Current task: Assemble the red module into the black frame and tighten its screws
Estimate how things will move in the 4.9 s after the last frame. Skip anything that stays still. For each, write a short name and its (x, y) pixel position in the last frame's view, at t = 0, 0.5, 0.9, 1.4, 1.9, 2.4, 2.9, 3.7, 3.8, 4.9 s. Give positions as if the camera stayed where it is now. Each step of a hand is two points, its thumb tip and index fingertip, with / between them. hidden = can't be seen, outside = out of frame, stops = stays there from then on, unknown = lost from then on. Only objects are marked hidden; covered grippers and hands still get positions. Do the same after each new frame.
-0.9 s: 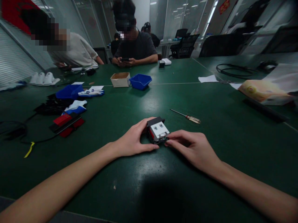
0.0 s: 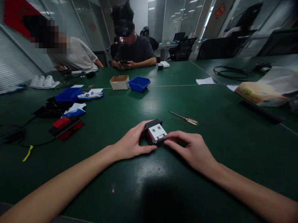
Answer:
white and red module in black frame: (156, 133) (155, 131) (153, 131) (154, 131) (155, 132) (154, 132) (152, 132) (150, 130) stops
screwdriver: (184, 119) (184, 119) (184, 119) (184, 119) (184, 119) (184, 119) (185, 118) (182, 140) (188, 146) (187, 157)
left hand: (156, 150)/(156, 121) (159, 146)/(156, 122) (160, 144)/(155, 123) (163, 143)/(155, 124) (163, 145)/(157, 125) (162, 145)/(156, 125) (159, 143)/(153, 126) (157, 137)/(151, 125) stops
right hand: (166, 142)/(165, 140) (166, 140)/(162, 135) (165, 140)/(161, 135) (165, 140)/(161, 135) (165, 142)/(160, 140) (165, 142)/(159, 141) (199, 125)/(195, 124) (201, 155)/(185, 142) (214, 174)/(198, 153) (220, 202)/(200, 174)

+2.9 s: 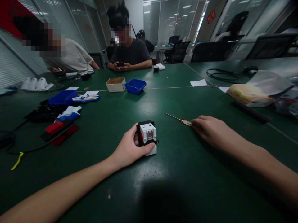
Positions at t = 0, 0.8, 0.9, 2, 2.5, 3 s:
screwdriver: (180, 120) (177, 143) (182, 148) (182, 159) (184, 156) (186, 150)
left hand: (155, 146)/(149, 129) (153, 140)/(147, 127) (154, 140)/(147, 127) stops
right hand: (193, 126)/(190, 125) (195, 157)/(180, 145) (208, 175)/(192, 156) (214, 203)/(194, 176) (209, 185)/(199, 166) (205, 164)/(208, 148)

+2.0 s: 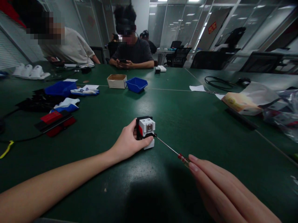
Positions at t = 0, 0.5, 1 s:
screwdriver: (180, 156) (182, 153) (184, 147)
right hand: (207, 198)/(191, 172) (204, 181)/(197, 162) (201, 161)/(207, 145)

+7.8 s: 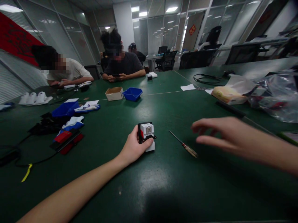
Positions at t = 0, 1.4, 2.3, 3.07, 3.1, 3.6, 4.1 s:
white and red module in black frame: (147, 133) (147, 132) (148, 133) (94, 109) (94, 109) (93, 112) (93, 112)
screwdriver: (183, 144) (167, 152) (171, 146) (171, 128) stops
black frame: (66, 141) (66, 141) (66, 141) (66, 141) (66, 141) (66, 141) (72, 131)
left hand: (154, 139)/(148, 131) (154, 139)/(148, 130) (155, 138)/(150, 130) (96, 115)/(88, 107) (96, 115)/(89, 107) (84, 132)/(71, 126) (79, 128)/(66, 126)
right hand: (195, 148)/(190, 133) (180, 164)/(168, 161) (180, 153)/(172, 151) (173, 123)/(171, 128) stops

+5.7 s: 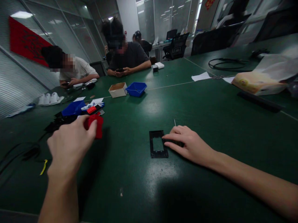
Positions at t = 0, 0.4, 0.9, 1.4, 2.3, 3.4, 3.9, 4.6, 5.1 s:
black frame: (158, 144) (163, 144) (169, 144) (177, 135) (157, 144) (160, 144) (159, 143) (160, 146) (145, 136)
red module: (96, 139) (145, 140) (147, 141) (147, 141) (157, 141) (160, 140) (159, 139) (160, 142) (152, 140)
right hand: (167, 142)/(162, 140) (170, 134)/(172, 137) (171, 132)/(169, 133) (174, 120)/(170, 123) (169, 159)/(158, 153) (171, 156)/(161, 140) (171, 155)/(161, 141) (165, 159)/(159, 127) (152, 156)/(139, 155)

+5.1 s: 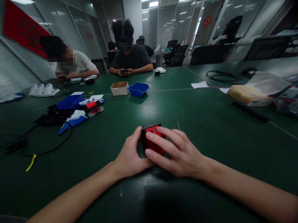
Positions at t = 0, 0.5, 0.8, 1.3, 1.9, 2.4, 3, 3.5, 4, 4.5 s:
black frame: (150, 134) (123, 119) (147, 124) (151, 126) (151, 125) (151, 125) (152, 126) stops
red module: (155, 139) (129, 122) (150, 131) (154, 132) (153, 131) (153, 131) (153, 131) (152, 131) (154, 132) (154, 134)
small black bracket: hidden (132, 148) (156, 139) (158, 141) (158, 141) (158, 141) (159, 140) (158, 140) (158, 141) (156, 142)
left hand: (159, 156)/(153, 129) (133, 126)/(129, 117) (152, 140)/(150, 123) (156, 146)/(153, 122) (157, 147)/(153, 122) (157, 146)/(153, 123) stops
right hand: (158, 155)/(146, 151) (138, 147)/(137, 146) (160, 141)/(158, 139) (162, 142)/(160, 135) (162, 140)/(160, 136) (162, 141)/(162, 140) (163, 141)/(160, 138) (164, 140)/(160, 138) (165, 141)/(160, 142) (164, 143)/(158, 143)

